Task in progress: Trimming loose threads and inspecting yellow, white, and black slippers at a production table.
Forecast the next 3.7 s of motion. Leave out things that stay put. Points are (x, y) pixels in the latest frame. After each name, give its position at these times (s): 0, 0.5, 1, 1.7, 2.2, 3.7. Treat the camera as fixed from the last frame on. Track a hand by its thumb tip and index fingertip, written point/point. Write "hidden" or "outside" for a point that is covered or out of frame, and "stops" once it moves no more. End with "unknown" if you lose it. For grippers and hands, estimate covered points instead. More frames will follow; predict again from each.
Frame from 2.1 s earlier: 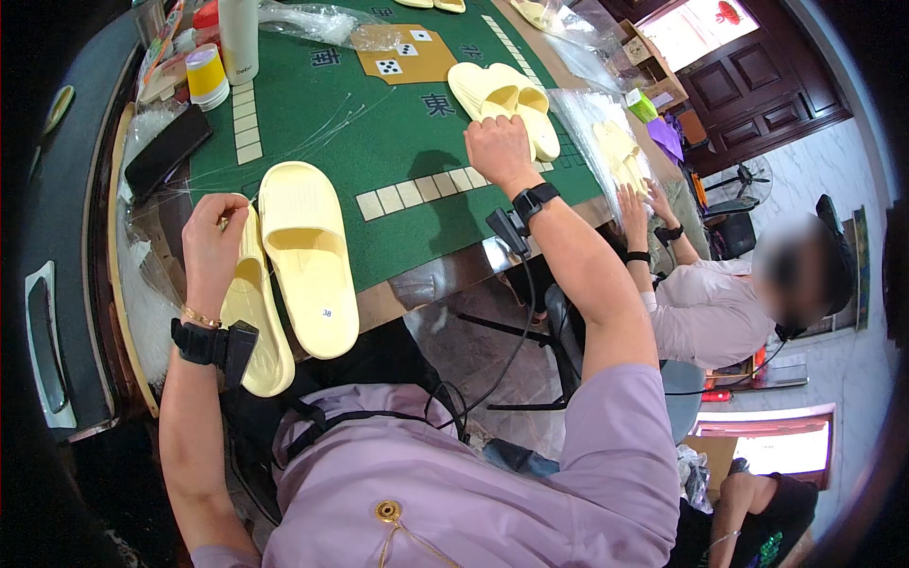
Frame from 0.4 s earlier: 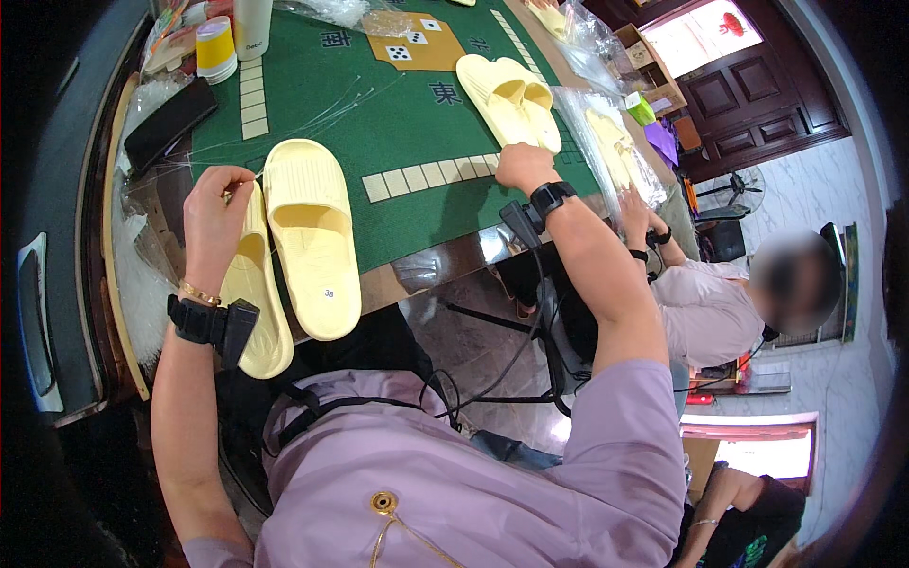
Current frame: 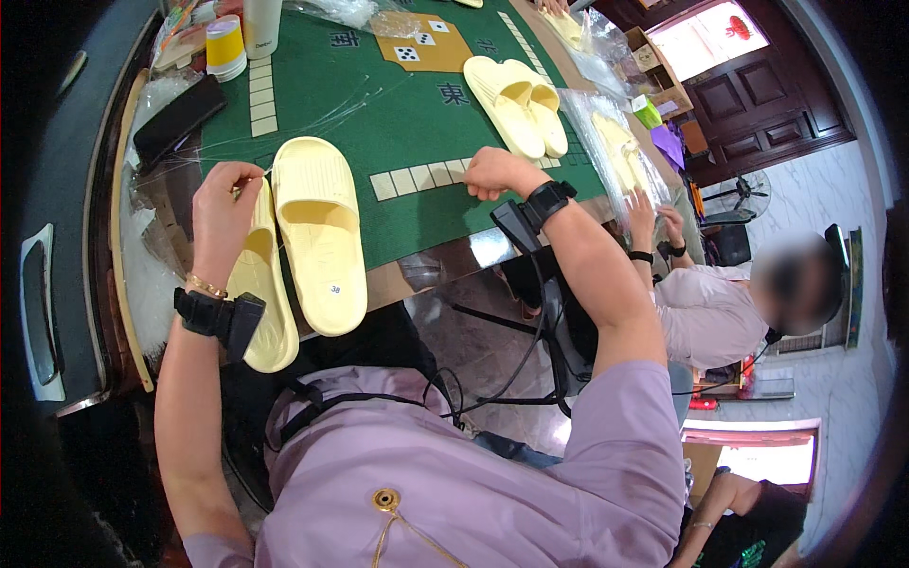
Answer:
left hand: (253, 181)/(253, 174) (252, 176)/(252, 169) (253, 178)/(253, 171) (250, 186)/(249, 179) (246, 193)/(245, 186) (241, 199)/(240, 190)
right hand: (471, 181)/(476, 193) (421, 193)/(431, 215) (402, 234)/(415, 255) (388, 245)/(405, 261) (383, 257)/(398, 271) (365, 264)/(379, 277)

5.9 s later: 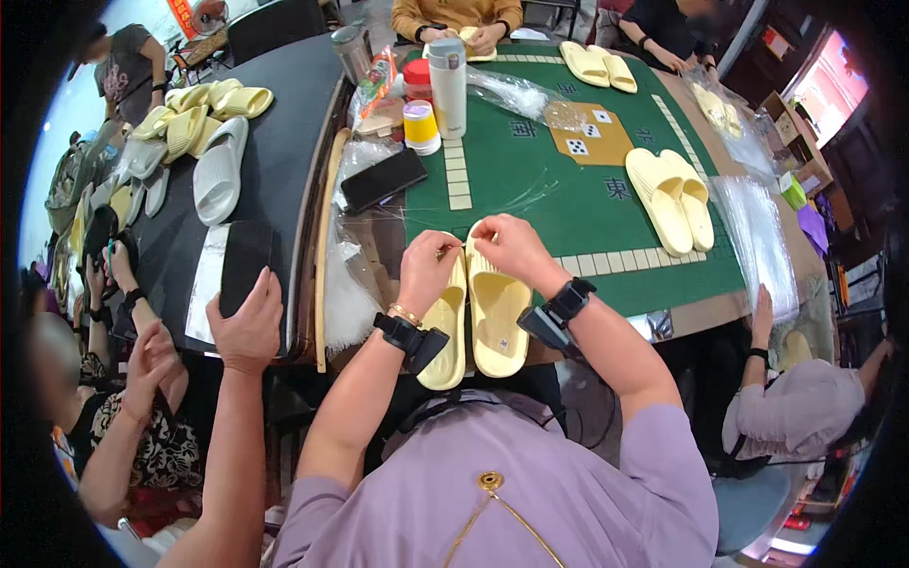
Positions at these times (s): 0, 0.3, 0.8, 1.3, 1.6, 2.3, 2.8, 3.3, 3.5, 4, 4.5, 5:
yellow slipper: (445, 315) (447, 320) (448, 317) (441, 314) (436, 313) (673, 156) (660, 142) stops
yellow slipper: (498, 304) (493, 308) (491, 315) (486, 309) (490, 303) (710, 186) (708, 177) stops
white slipper: (219, 176) (219, 176) (219, 176) (219, 176) (219, 176) (226, 166) (244, 169) (450, 278) (449, 252) (444, 281) (471, 323) (502, 319)
white slipper: hidden hidden (216, 145) (216, 145) (223, 138) (248, 116) (273, 96) (537, 257) (570, 230) (522, 252) (504, 257) (438, 288)
left hand: (455, 250)/(454, 244) (460, 249)/(458, 243) (460, 249)/(459, 246) (385, 154)/(373, 143) (271, 154)/(250, 153) (216, 172)/(221, 173) (235, 224)/(230, 201) (388, 296)/(404, 291) (379, 294)/(394, 287) (443, 296)/(449, 275) (476, 287)/(480, 279) (469, 306)/(456, 294)
right hand: (480, 240)/(480, 236) (471, 249)/(474, 244) (474, 246)/(478, 244) (491, 255)/(494, 224) (515, 281)/(510, 244) (704, 177)/(726, 155) (590, 202)/(591, 184) (574, 232)/(565, 223) (615, 232)/(611, 219) (569, 281)/(570, 273) (571, 273)/(568, 263) (552, 264)/(548, 261)

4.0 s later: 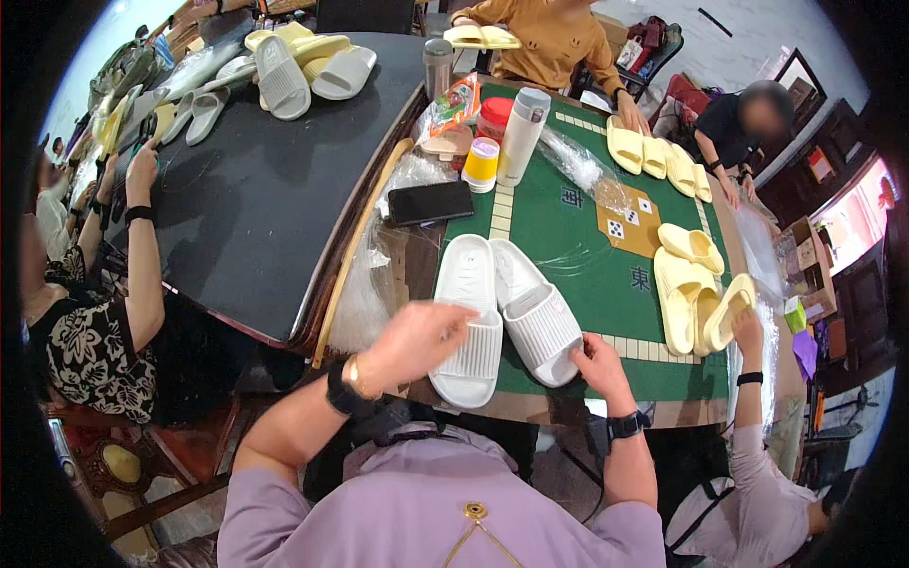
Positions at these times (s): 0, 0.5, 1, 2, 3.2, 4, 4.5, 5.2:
white slipper: (466, 321) (475, 366) (505, 370) (504, 361) (512, 345) (506, 351) stops
white slipper: (537, 312) (522, 313) (453, 323) (448, 322) (453, 316) (449, 335) stops
clear plastic loop fastener: hidden hidden hidden (554, 263) hidden (483, 345) (433, 403) (461, 348)
left hand: (461, 334)/(472, 316) (490, 333)/(495, 327) (479, 349)/(469, 335) (493, 342)/(467, 346) (499, 335)/(482, 335) (472, 340)/(470, 342) (427, 385)/(412, 389) (442, 344)/(423, 351)
right hand: (573, 351)/(575, 344) (577, 345)/(576, 334) (563, 332)/(559, 327) (557, 280)/(558, 275) (572, 257)/(578, 259) (496, 372)/(502, 367) (452, 426)/(454, 419) (482, 367)/(487, 364)

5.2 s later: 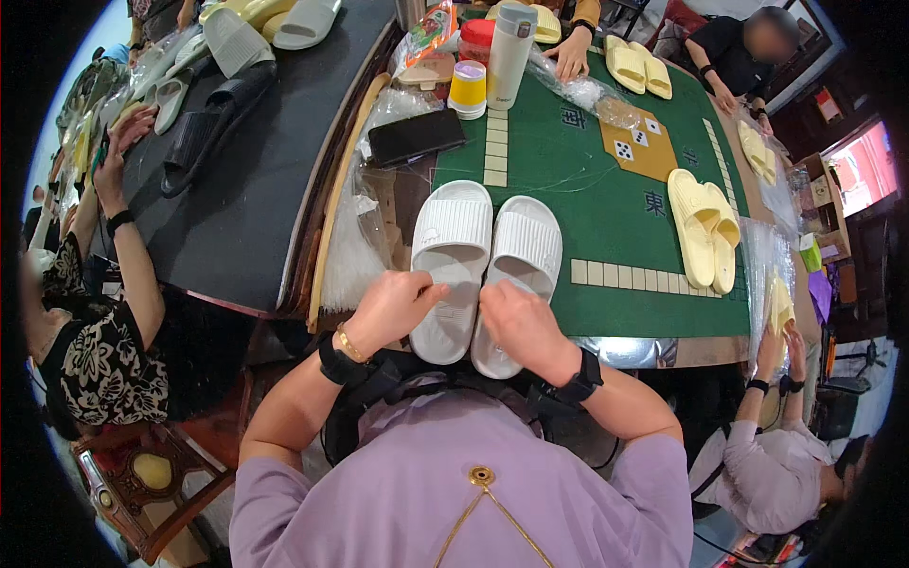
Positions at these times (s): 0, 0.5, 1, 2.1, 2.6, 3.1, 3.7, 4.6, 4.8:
white slipper: (517, 281) (517, 281) (517, 281) (517, 281) (517, 281) (517, 281) (517, 281) (529, 265) (598, 244)
white slipper: (449, 270) (449, 270) (449, 270) (449, 270) (449, 270) (449, 270) (449, 270) (453, 276) (526, 243)
clear plastic loop fastener: (466, 291) (490, 243) (493, 236) (499, 201) (498, 203) (497, 207) (496, 203) hidden hidden
left hand: (444, 289)/(425, 298) (420, 204)/(411, 205) (431, 192)/(425, 192) (484, 205)/(481, 201) (485, 205)/(483, 203) (486, 209)/(485, 208) (481, 203)/(479, 198) (195, 160)/(172, 144) (185, 153)/(163, 136)
right hand: (491, 310)/(495, 306) (560, 248)/(563, 244) (558, 209)/(565, 216) (513, 204)/(510, 202) (508, 207)/(506, 205) (504, 210)/(502, 209) (509, 217)/(510, 214) (479, 269)/(496, 279) (551, 239)/(561, 253)

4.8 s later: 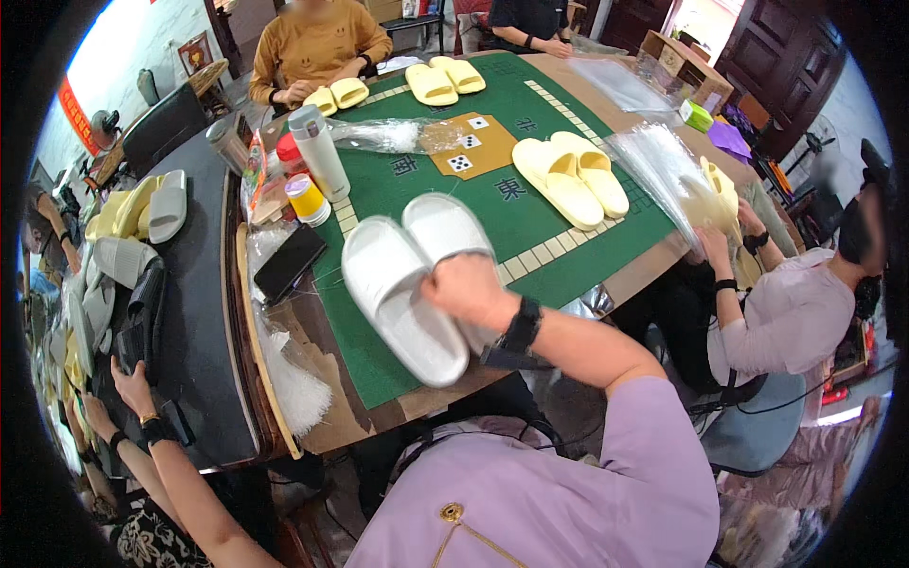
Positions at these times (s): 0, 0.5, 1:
white slipper: (459, 263) (549, 172) (542, 178)
white slipper: (402, 300) (496, 193) (491, 194)
black slipper: (136, 341) (140, 323) (307, 335)
black slipper: (149, 291) (161, 257) (415, 293)
left hand: (134, 361)/(110, 354) (134, 357)/(101, 339) (289, 362)/(259, 306)
right hand: (427, 282)/(447, 286) (502, 212)/(519, 216) (447, 272)/(432, 255)

